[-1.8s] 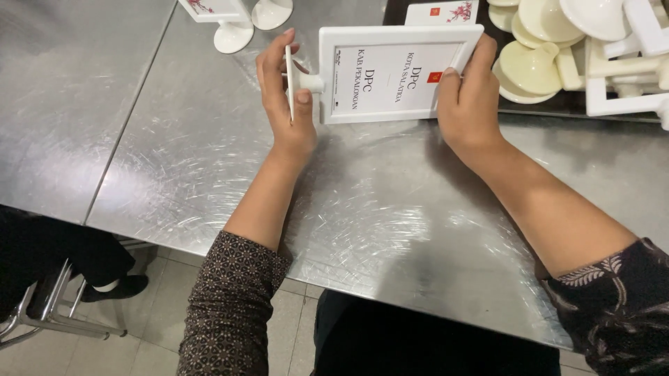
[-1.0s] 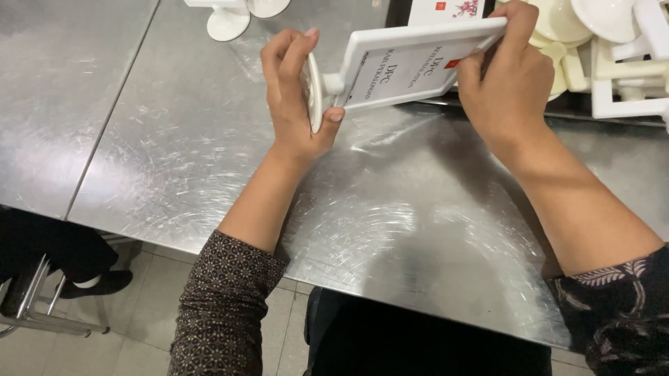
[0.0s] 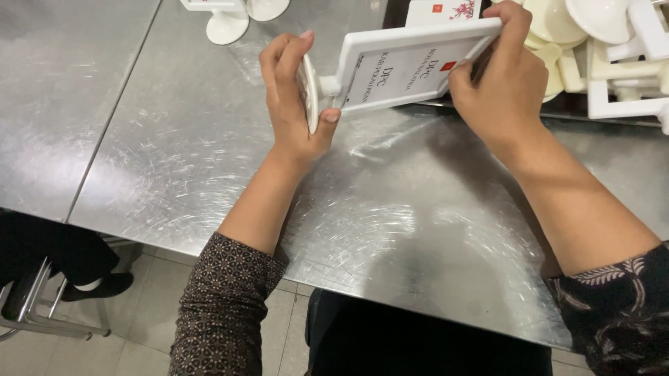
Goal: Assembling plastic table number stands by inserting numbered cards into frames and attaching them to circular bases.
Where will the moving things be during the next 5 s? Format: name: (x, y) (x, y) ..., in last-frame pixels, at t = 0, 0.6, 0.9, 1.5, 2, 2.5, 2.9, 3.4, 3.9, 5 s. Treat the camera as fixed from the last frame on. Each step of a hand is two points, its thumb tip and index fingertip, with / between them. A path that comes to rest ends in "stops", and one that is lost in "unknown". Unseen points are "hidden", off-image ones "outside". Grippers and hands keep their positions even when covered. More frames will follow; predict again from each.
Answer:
white rectangular plastic frame: (414, 65) (409, 63) (394, 57) (390, 58) (377, 54) (365, 50) (343, 44) (337, 44) (329, 49) (281, 12)
white round stand base: (310, 92) (305, 86) (285, 72) (278, 65) (271, 60) (260, 57) (242, 52) (239, 51) (238, 56) (227, 70)
white DPC printed card: (410, 72) (403, 69) (395, 59) (394, 61) (390, 57) (383, 53) (396, 41) (412, 42) (409, 45) (454, 20)
left hand: (332, 110)/(308, 38) (322, 99)/(300, 33) (294, 81)/(280, 26) (284, 69)/(276, 21) (272, 61)/(270, 19) (257, 54)/(259, 16) (232, 48)/(239, 12) (225, 46)/(237, 11) (221, 42)/(237, 15) (187, 49)/(226, 36)
right hand: (470, 66)/(492, 21) (465, 67)/(500, 6) (431, 72)/(446, 57) (426, 80)/(419, 65) (426, 78)/(418, 61) (441, 65)/(442, 72) (461, 52)/(460, 61) (458, 55)/(460, 59) (451, 58)/(456, 61) (485, 45)/(484, 48)

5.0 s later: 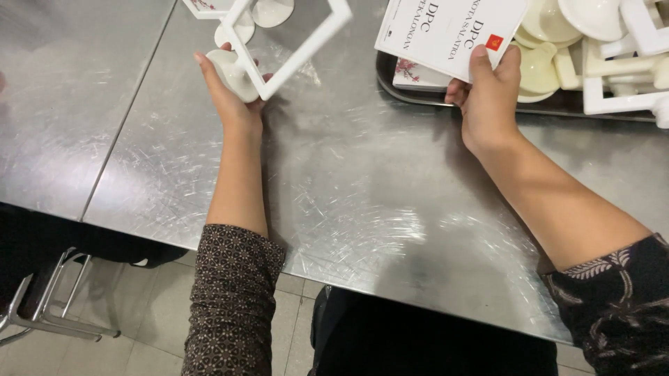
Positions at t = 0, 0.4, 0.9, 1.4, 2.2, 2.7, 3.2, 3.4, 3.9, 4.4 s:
white rectangular plastic frame: (284, 21) (248, 19) (250, 15) (262, 23) (273, 23) (269, 33) (273, 22) stops
white round stand base: (233, 76) (249, 75) (254, 74) stops
white DPC printed card: (452, 25) (436, 33) (420, 43) (494, 12) (442, 31) (424, 53) (430, 44) stops
left hand: (196, 57)/(233, 44) (206, 60)/(254, 47) (215, 59)/(261, 52) stops
right hand: (482, 48)/(482, 52) (469, 50)/(470, 56) (459, 53)/(464, 57) outside outside (411, 17)/outside (387, 58)/(411, 8) (391, 59)/(408, 9) (387, 54)/(413, 15) (383, 46)/(419, 4)

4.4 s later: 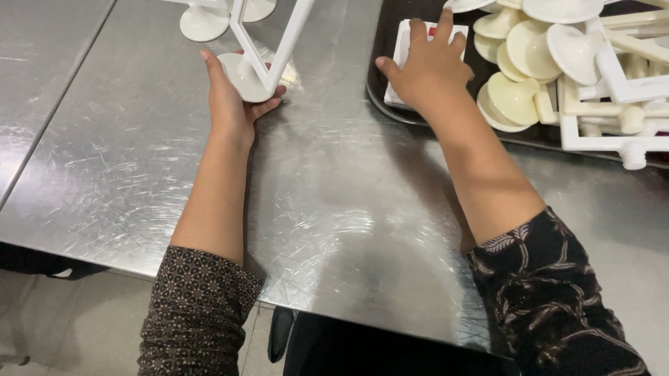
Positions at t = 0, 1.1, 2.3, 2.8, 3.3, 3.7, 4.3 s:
white rectangular plastic frame: (271, 23) (348, 48) (337, 158) (333, 102) (326, 113) (327, 107) (325, 107)
white round stand base: (246, 77) (259, 73) (281, 84) (241, 67) (237, 67) (236, 65) (242, 63)
left hand: (201, 51)/(248, 55) (233, 50)/(257, 35) (272, 67)/(298, 69) (212, 55)/(240, 23) (213, 56)/(240, 27) (207, 56)/(244, 39) (216, 53)/(245, 33)
right hand: (379, 59)/(416, 22) (460, 2)/(423, 14) (331, 235)/(366, 209) (373, 151)/(407, 97) (357, 164)/(372, 104) (350, 177)/(358, 114) (376, 153)/(365, 136)

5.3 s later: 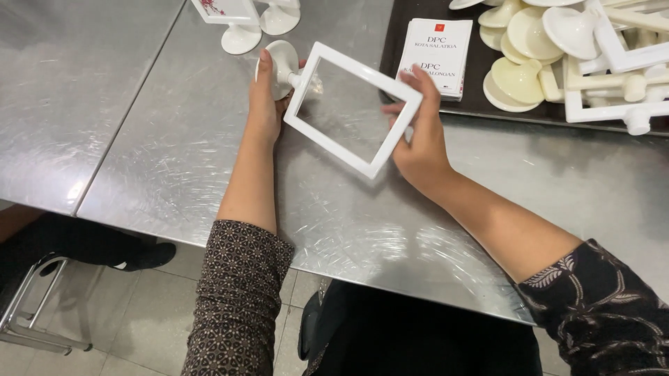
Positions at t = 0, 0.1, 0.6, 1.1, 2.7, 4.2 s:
white rectangular plastic frame: (353, 110) (353, 104) (343, 98) (309, 141) outside (615, 15)
white round stand base: (279, 69) (277, 67) (268, 67) (253, 68) (280, 67) (405, 108)
left hand: (262, 51)/(290, 54) (257, 50)/(287, 53) (246, 51)/(274, 51) (214, 58)/(245, 38) (246, 49)/(294, 55) (404, 109)/(408, 104)
right hand: (397, 121)/(414, 69) (403, 116)/(418, 70) (382, 122)/(379, 113) (358, 168)/(336, 182) outside (385, 138)/(393, 89)

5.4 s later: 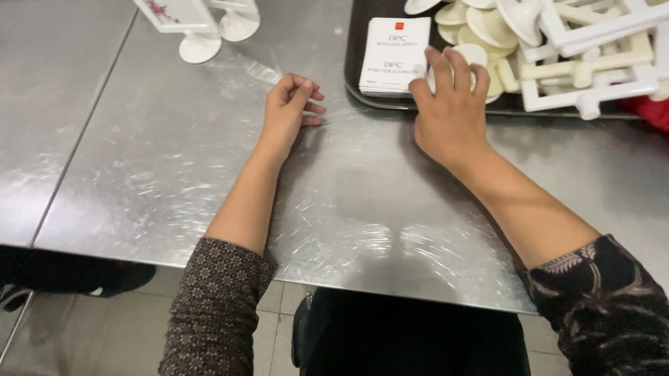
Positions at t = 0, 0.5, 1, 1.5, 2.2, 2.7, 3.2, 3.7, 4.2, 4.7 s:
white table number stand with base: (178, 15) (178, 15) (163, 1) (167, 13) (186, 51) (269, 26) (377, 76) (378, 79) (382, 88) (378, 93)
floral number 1 card: (170, 10) (170, 10) outside (161, 5) (178, 45) (263, 23) (375, 83) (376, 89) (384, 96) (382, 101)
left hand: (309, 83)/(312, 91) (197, 36)/(195, 39) (213, 39)/(160, 45) (208, 51)/(157, 46) (226, 87)/(198, 62) (307, 81)/(295, 68) (357, 143)/(351, 112) (349, 126)/(345, 111) (339, 123)/(337, 115) (335, 123)/(335, 112)
right hand: (433, 109)/(422, 90) (349, 189)/(329, 179) (350, 191)/(326, 180) (343, 193)/(323, 183) (343, 193)/(324, 187) (342, 180)/(332, 184) (384, 117)/(387, 108) (396, 109)/(409, 91) (429, 91)/(448, 61) (423, 94)/(441, 59)

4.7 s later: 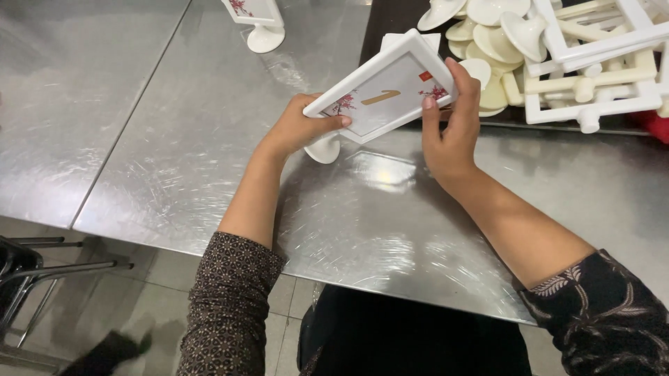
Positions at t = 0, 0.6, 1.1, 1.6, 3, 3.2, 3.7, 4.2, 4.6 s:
white table number stand with base: (383, 89) (388, 98) (391, 101) (379, 104) (382, 100) (382, 100) (382, 97) (385, 97) (389, 98)
floral number 1 card: (385, 95) (392, 101) (395, 106) (385, 108) (403, 98) (407, 97) (444, 83) (452, 79) (409, 97)
left hand: (348, 123)/(349, 113) (356, 123)/(349, 126) (353, 121)/(346, 120) (336, 121)/(328, 120) (347, 113)/(343, 114) (349, 116)/(343, 114) (339, 114)/(342, 112) (345, 113)/(344, 110) (350, 118)/(350, 111)
right hand: (432, 96)/(451, 63) (467, 70)/(460, 70) (474, 77)/(470, 79) (443, 89)/(448, 86) (470, 73)/(469, 77) (473, 71)/(467, 72) (500, 64)/(496, 62) (499, 54)/(498, 55) (462, 78)/(453, 73)

